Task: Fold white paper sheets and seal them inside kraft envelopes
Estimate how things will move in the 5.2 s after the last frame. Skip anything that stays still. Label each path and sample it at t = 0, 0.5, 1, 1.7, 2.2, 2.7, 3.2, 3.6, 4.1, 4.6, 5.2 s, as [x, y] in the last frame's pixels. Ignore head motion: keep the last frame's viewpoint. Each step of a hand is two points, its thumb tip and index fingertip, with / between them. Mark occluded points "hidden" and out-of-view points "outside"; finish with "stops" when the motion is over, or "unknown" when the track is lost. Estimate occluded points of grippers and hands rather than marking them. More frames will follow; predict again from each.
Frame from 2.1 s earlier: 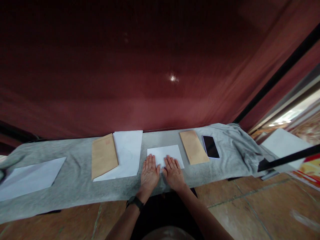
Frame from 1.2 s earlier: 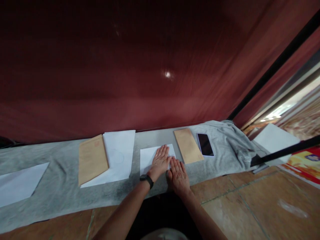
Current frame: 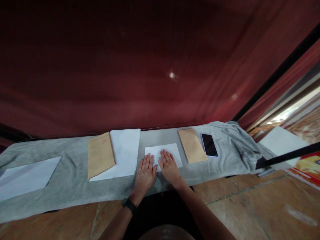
folded white paper sheet: [163, 157] [163, 157] [162, 158] [162, 139] [160, 165] [162, 164] [161, 162] [160, 161] [161, 157] [161, 155] [161, 154]
left hand: [155, 167]/[153, 157] [156, 167]/[153, 156] [156, 167]/[152, 157] [148, 166]/[145, 156] [154, 167]/[157, 160] [170, 161]/[170, 152] [152, 166]/[157, 162] [151, 176]/[154, 170] [151, 161]/[151, 163] [151, 156]/[150, 157] [152, 154]/[150, 155]
right hand: [161, 162]/[161, 153] [170, 159]/[173, 150] [176, 157]/[178, 154] [175, 147]/[174, 144] [174, 181]/[165, 175] [173, 183]/[166, 173] [173, 178]/[167, 173] [170, 173]/[167, 171] [173, 162]/[172, 156] [172, 156]/[173, 151] [167, 156]/[166, 150]

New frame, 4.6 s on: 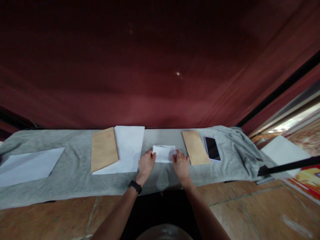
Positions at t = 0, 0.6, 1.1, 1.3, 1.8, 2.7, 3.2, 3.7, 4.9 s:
left hand: [154, 154]/[153, 156] [155, 152]/[153, 153] [159, 153]/[157, 149] [168, 158]/[167, 150] [158, 157]/[155, 148] [158, 160]/[160, 152] [160, 163]/[165, 156] [158, 162]/[162, 155] [160, 160]/[161, 151]
right hand: [175, 156]/[176, 151] [169, 156]/[169, 150] [167, 159]/[167, 150] [168, 161]/[167, 150] [174, 160]/[175, 151] [163, 157]/[163, 150] [167, 153]/[167, 146] [169, 153]/[170, 146] [170, 151]/[169, 150]

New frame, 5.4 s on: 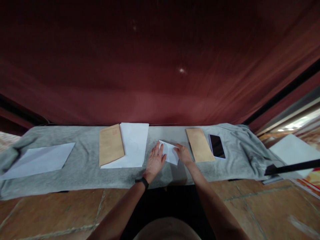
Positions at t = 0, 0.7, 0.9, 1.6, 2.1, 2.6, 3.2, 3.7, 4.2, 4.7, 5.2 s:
left hand: [164, 156]/[162, 145] [166, 161]/[171, 156] [167, 162]/[172, 157] [166, 162]/[171, 155] [166, 158]/[164, 148] [165, 159]/[163, 148] [165, 159]/[163, 148] [161, 155]/[155, 144] [159, 151]/[158, 148] [160, 138]/[160, 138] [167, 146]/[168, 139]
right hand: [175, 148]/[174, 149] [174, 147]/[171, 144] [174, 147]/[172, 144] [172, 161]/[170, 152] [173, 163]/[173, 153] [176, 159]/[174, 150] [176, 155]/[173, 152] [179, 152]/[177, 152] [182, 150]/[180, 151] [180, 153]/[181, 155] [182, 162]/[183, 163]

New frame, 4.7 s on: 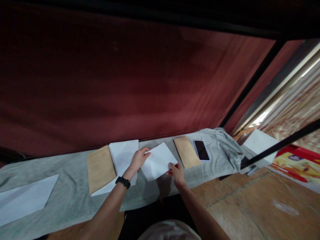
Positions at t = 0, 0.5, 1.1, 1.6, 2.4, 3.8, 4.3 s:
folded white paper sheet: [158, 161] [161, 168] stops
left hand: [150, 153]/[150, 153] [157, 159]/[158, 152] [163, 173]/[162, 163] [157, 174]/[154, 165] [159, 187]/[162, 173] [160, 182]/[160, 171] [162, 182]/[158, 170]
right hand: [170, 164]/[171, 165] [173, 172]/[174, 172] [176, 172]/[176, 174] [176, 174]/[177, 177] [160, 187]/[160, 174] [165, 176]/[163, 167] [175, 165]/[174, 158]

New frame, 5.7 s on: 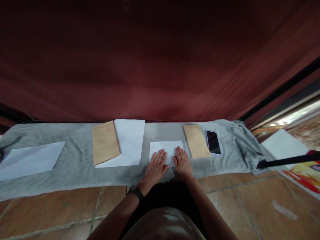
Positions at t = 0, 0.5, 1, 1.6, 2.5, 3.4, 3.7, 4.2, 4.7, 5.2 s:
right hand: [175, 159]/[176, 149] [183, 156]/[182, 148] [188, 157]/[193, 149] [194, 152]/[193, 151] [170, 159]/[169, 150] [164, 150]/[164, 143] [167, 150]/[166, 143] [171, 150]/[172, 142] [174, 151]/[179, 143] [175, 152]/[180, 143]

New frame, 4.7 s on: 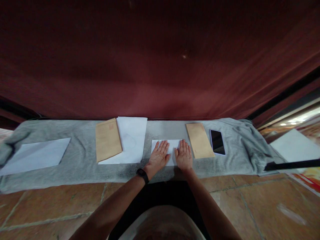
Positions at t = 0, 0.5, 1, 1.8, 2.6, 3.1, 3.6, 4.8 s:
left hand: [169, 155]/[169, 145] [168, 155]/[169, 145] [165, 154]/[163, 145] [163, 167]/[162, 155] [160, 165]/[159, 153] [165, 161]/[165, 150] [161, 158]/[157, 148] [165, 152]/[167, 143]
right hand: [177, 150]/[182, 141] [177, 151]/[183, 142] [179, 154]/[185, 146] [171, 166]/[174, 155] [180, 165]/[184, 155] [171, 160]/[174, 151] [178, 160]/[182, 150] [167, 151]/[168, 144]

